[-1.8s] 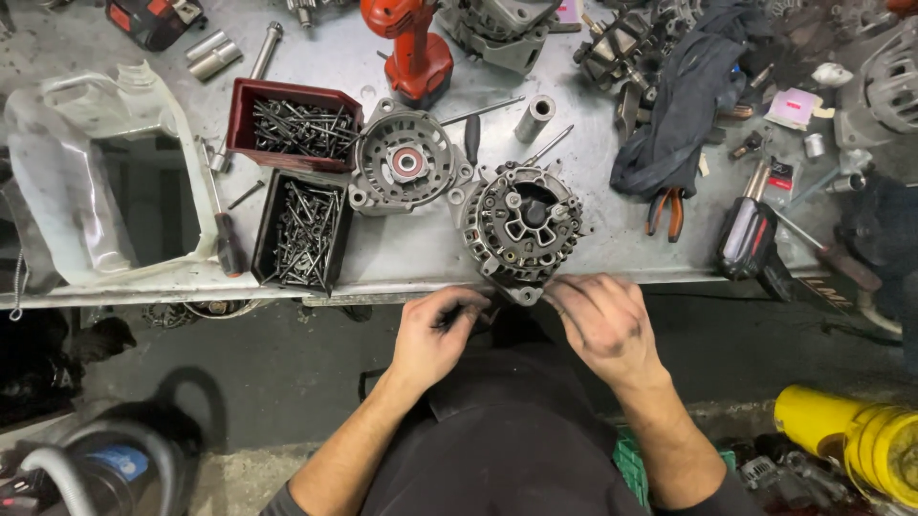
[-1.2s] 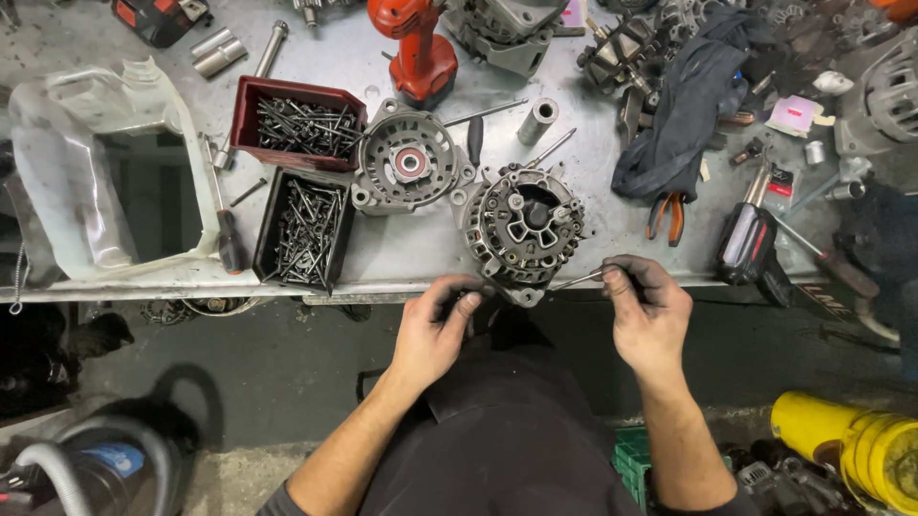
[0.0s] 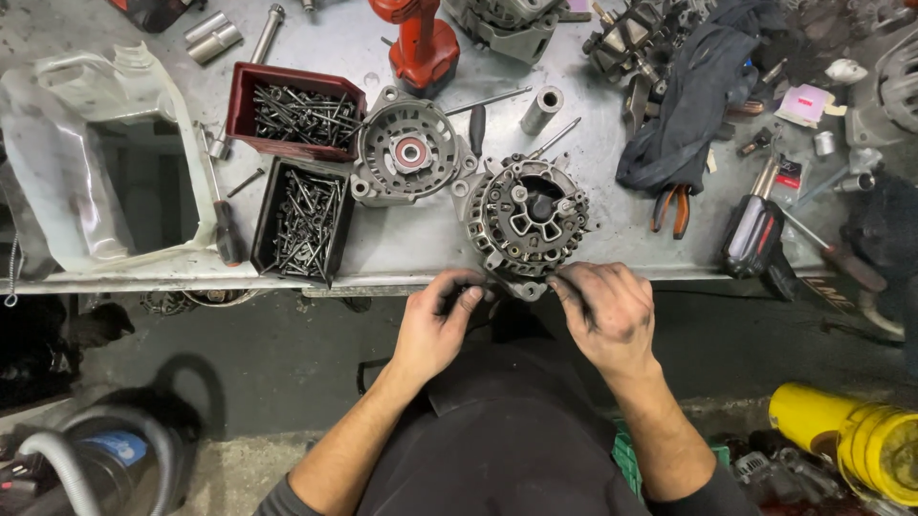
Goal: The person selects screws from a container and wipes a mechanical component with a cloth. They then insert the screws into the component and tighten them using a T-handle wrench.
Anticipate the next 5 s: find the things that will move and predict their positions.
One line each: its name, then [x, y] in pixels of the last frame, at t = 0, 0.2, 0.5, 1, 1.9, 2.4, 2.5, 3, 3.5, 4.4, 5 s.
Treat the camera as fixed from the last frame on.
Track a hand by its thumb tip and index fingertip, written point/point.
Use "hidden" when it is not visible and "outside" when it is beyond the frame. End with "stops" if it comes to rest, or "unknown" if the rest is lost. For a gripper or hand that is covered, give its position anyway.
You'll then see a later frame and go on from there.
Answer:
dark grey cloth: [690, 99] [690, 99] [690, 99] [690, 99] [690, 99] [690, 99] [690, 99] [690, 99] [690, 99] [690, 99] [718, 90]
left hand: [477, 292]/[480, 279] [478, 290]/[480, 279] [479, 290]/[481, 279] [461, 288]/[463, 271] [493, 274]/[496, 251] [487, 287]/[496, 269] [497, 290]/[503, 273] [499, 286]/[467, 227] [501, 284]/[478, 218] [501, 285]/[477, 216] [493, 286]/[464, 220]
right hand: [556, 279]/[564, 272] [565, 272]/[576, 266] [553, 286]/[558, 277] [565, 278]/[579, 276] [568, 272]/[587, 239] [567, 274]/[586, 241] [568, 275]/[587, 242] [567, 273]/[587, 243] [572, 267]/[588, 238] [575, 264]/[586, 240] [635, 181]/[684, 160]

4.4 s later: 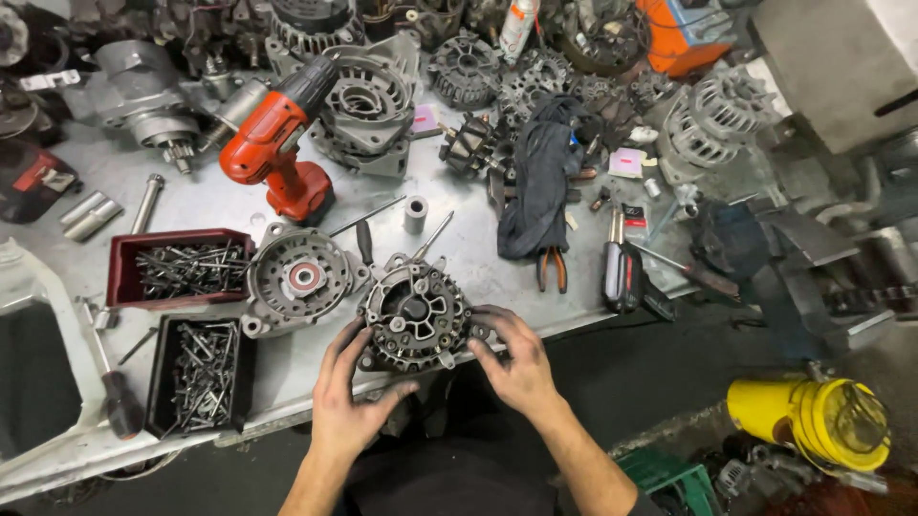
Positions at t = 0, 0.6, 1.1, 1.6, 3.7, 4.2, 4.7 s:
round alternator housing with rectifier: [416, 315] [412, 324] [410, 326] [418, 327] hidden hidden [391, 302]
dark grey cloth: [541, 179] [540, 175] [625, 116] [541, 160] stops
left hand: [410, 381]/[369, 325] [405, 384]/[360, 330] [402, 386]/[356, 334] [405, 389]/[363, 334] outside outside outside
right hand: [472, 342]/[476, 318] [512, 250]/[546, 223] [658, 120]/[673, 116] [522, 269]/[517, 251] unknown

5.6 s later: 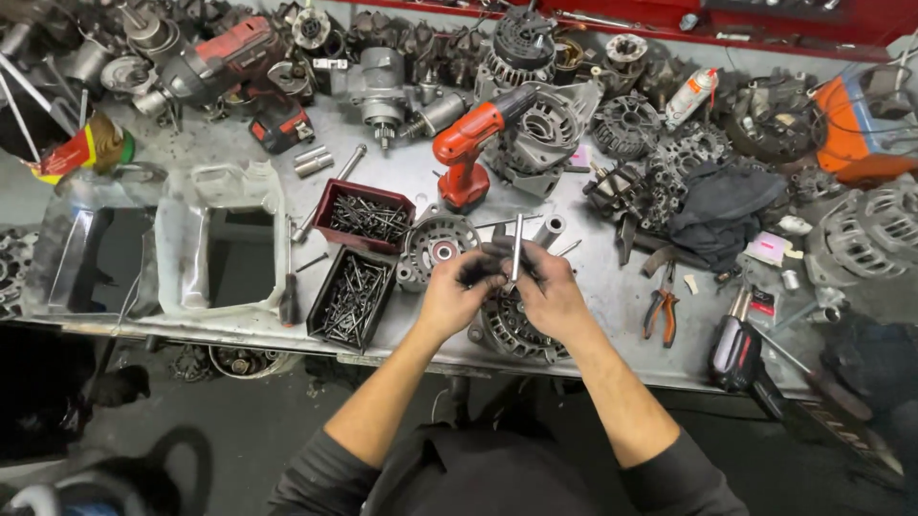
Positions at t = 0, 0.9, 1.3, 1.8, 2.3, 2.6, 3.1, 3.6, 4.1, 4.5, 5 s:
steel T-handle wrench: [516, 251] [524, 273] [517, 291] [528, 324] [573, 346] [593, 348] [615, 346] [616, 356] [613, 348] [606, 350] [629, 339]
left hand: [502, 281]/[499, 266] [500, 294]/[493, 280] [493, 311]/[489, 289] [504, 342]/[488, 302] [507, 350]/[514, 322] [535, 354]/[535, 330] [550, 342]/[545, 330] [519, 323]/[512, 305] [520, 332]/[513, 306] [515, 372]/[510, 301] [509, 372]/[506, 318]
right hand: [506, 264]/[496, 247] [500, 278]/[507, 270] [494, 295]/[502, 283] [511, 340]/[507, 316] [542, 348]/[548, 333] [566, 355]/[567, 334] [579, 348]/[590, 339] [578, 358]/[590, 349] [588, 356]/[595, 342] [579, 354]/[592, 345] [598, 345]/[603, 327]

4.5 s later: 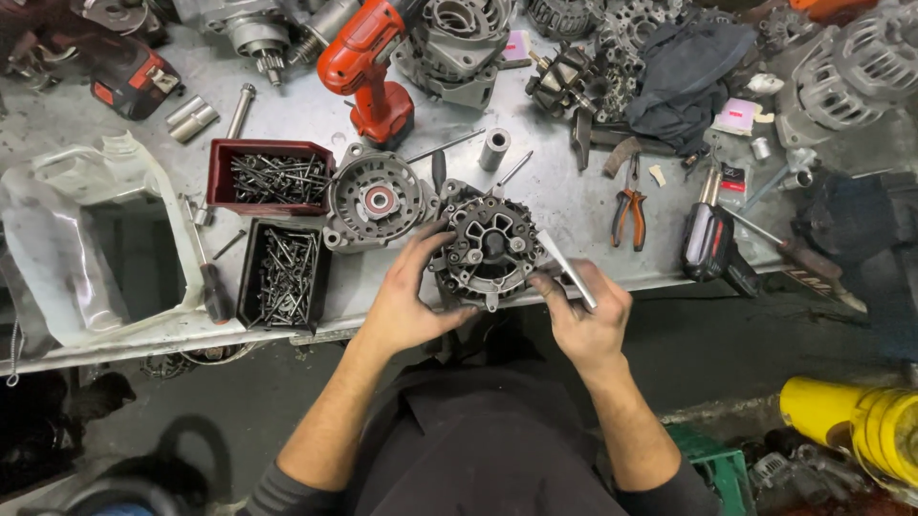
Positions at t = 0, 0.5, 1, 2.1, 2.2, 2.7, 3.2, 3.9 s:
round alternator housing with rectifier: [488, 251] [485, 251] [485, 250] [484, 245] [484, 244] [484, 242] [508, 218] [520, 203]
steel T-handle wrench: [565, 269] [589, 252] [599, 243] [587, 202] [607, 210] [590, 239] [595, 198] [575, 234]
left hand: [471, 311]/[450, 235] [467, 310]/[451, 254] [483, 318]/[453, 258] [481, 317]/[445, 254] [484, 319]/[441, 247] [493, 304]/[406, 233] [519, 269]/[431, 212] [505, 280]/[438, 199]
right hand: [538, 277]/[550, 264] [557, 263]/[560, 241] [558, 248]/[568, 242] [553, 218]/[561, 211] [575, 221]/[579, 209] [596, 233]/[584, 232] [601, 191]/[591, 187] [547, 247]/[547, 229]

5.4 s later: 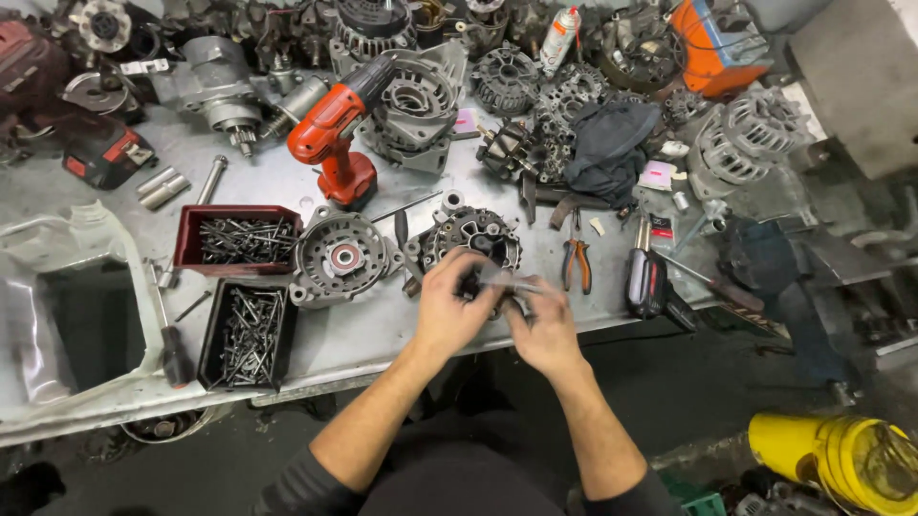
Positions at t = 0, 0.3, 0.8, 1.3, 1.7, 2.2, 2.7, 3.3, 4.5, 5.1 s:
left hand: [504, 278]/[492, 270] [518, 291]/[492, 263] [511, 286]/[502, 267] [510, 287]/[499, 265] [516, 289]/[494, 267] [514, 294]/[499, 273] [518, 293]/[493, 266] [480, 295]/[459, 233] [473, 330]/[454, 273] [482, 314]/[456, 265]
right hand: [505, 306]/[506, 284] [509, 301]/[513, 283] [504, 296]/[521, 277] [509, 298]/[508, 285] [510, 297]/[514, 285] [510, 298]/[513, 285] [511, 294]/[523, 288] [505, 296]/[501, 276] [489, 296]/[492, 281] [492, 284]/[506, 273]

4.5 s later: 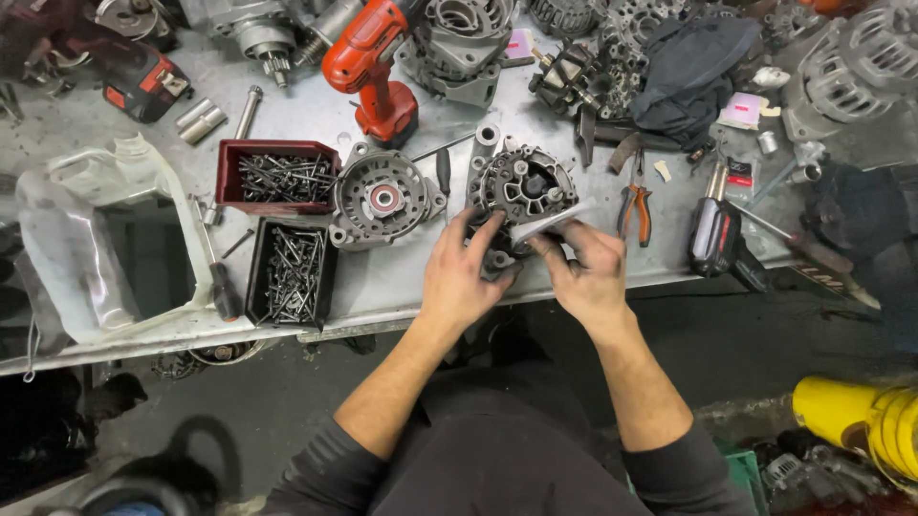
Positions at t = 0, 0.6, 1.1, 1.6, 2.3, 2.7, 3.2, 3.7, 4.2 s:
steel T-handle wrench: [546, 224] [582, 213] [579, 229] [548, 215] [563, 226] [558, 219] [557, 218] [566, 226] [577, 230]
left hand: [513, 273]/[498, 211] [525, 257]/[502, 202] [532, 251]/[512, 185] [535, 245]/[520, 198] [541, 244]/[533, 209] [536, 253]/[533, 197] [545, 250]/[529, 201] stops
right hand: [536, 238]/[541, 222] [541, 225]/[557, 214] [546, 235]/[554, 222] [552, 237]/[550, 221] [534, 239]/[561, 228] [546, 248]/[542, 214] [548, 236]/[556, 221] stops

